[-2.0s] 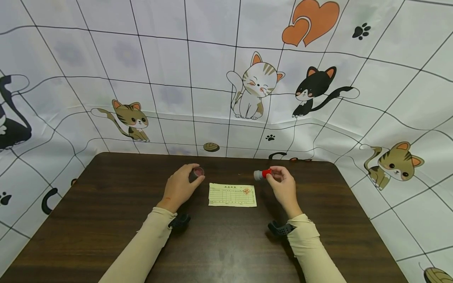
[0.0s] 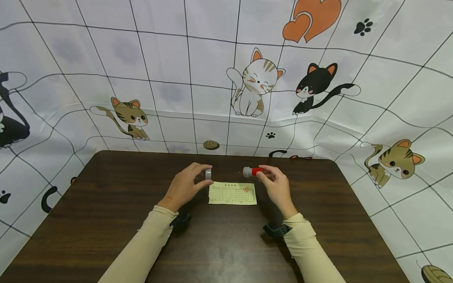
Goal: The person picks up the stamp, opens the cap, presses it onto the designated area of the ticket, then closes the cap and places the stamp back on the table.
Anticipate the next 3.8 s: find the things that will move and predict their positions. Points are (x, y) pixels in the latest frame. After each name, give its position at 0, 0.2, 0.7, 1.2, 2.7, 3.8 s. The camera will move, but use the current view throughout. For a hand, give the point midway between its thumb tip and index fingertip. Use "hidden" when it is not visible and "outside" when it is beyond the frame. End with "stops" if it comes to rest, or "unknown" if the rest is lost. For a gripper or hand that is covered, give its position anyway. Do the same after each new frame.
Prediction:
red and grey stamp: (253, 171) (253, 172) (250, 171) (238, 177) (228, 186) (244, 177)
translucent grey stamp cap: (208, 174) (209, 174) (210, 175) (212, 179) (218, 186) (235, 177)
left hand: (210, 174) (210, 174) (212, 175) (213, 180) (221, 186) (218, 191)
right hand: (255, 170) (254, 170) (252, 173) (240, 180) (229, 187) (246, 177)

